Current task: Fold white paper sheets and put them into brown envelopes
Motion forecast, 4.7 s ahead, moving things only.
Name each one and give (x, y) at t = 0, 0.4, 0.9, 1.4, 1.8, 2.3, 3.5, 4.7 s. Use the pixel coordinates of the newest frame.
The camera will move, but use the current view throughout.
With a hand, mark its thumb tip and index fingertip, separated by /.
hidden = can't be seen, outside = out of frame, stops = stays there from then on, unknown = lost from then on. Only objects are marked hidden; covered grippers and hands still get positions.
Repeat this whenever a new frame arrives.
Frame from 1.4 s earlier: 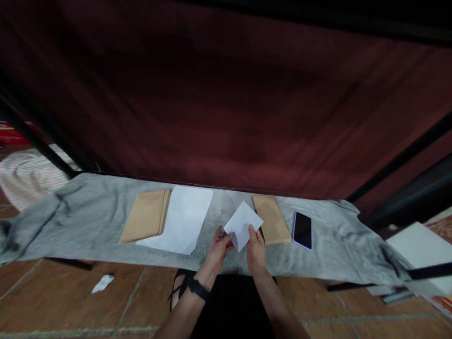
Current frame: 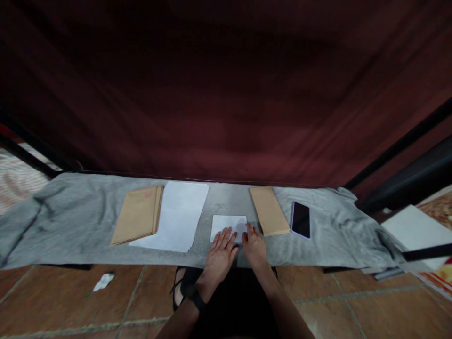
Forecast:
left hand: (236, 248)/(237, 234) (231, 251)/(237, 235) (229, 251)/(228, 232) (249, 239)/(250, 227) (247, 232)/(247, 219) (228, 231)/(228, 217) (216, 238)/(212, 223) (219, 226)/(215, 217)
right hand: (247, 234)/(246, 225) (236, 244)/(234, 233) (239, 251)/(243, 234) (242, 252)/(242, 236) (241, 250)/(243, 235) (240, 239)/(241, 226) (238, 233)/(242, 220) (231, 239)/(234, 221)

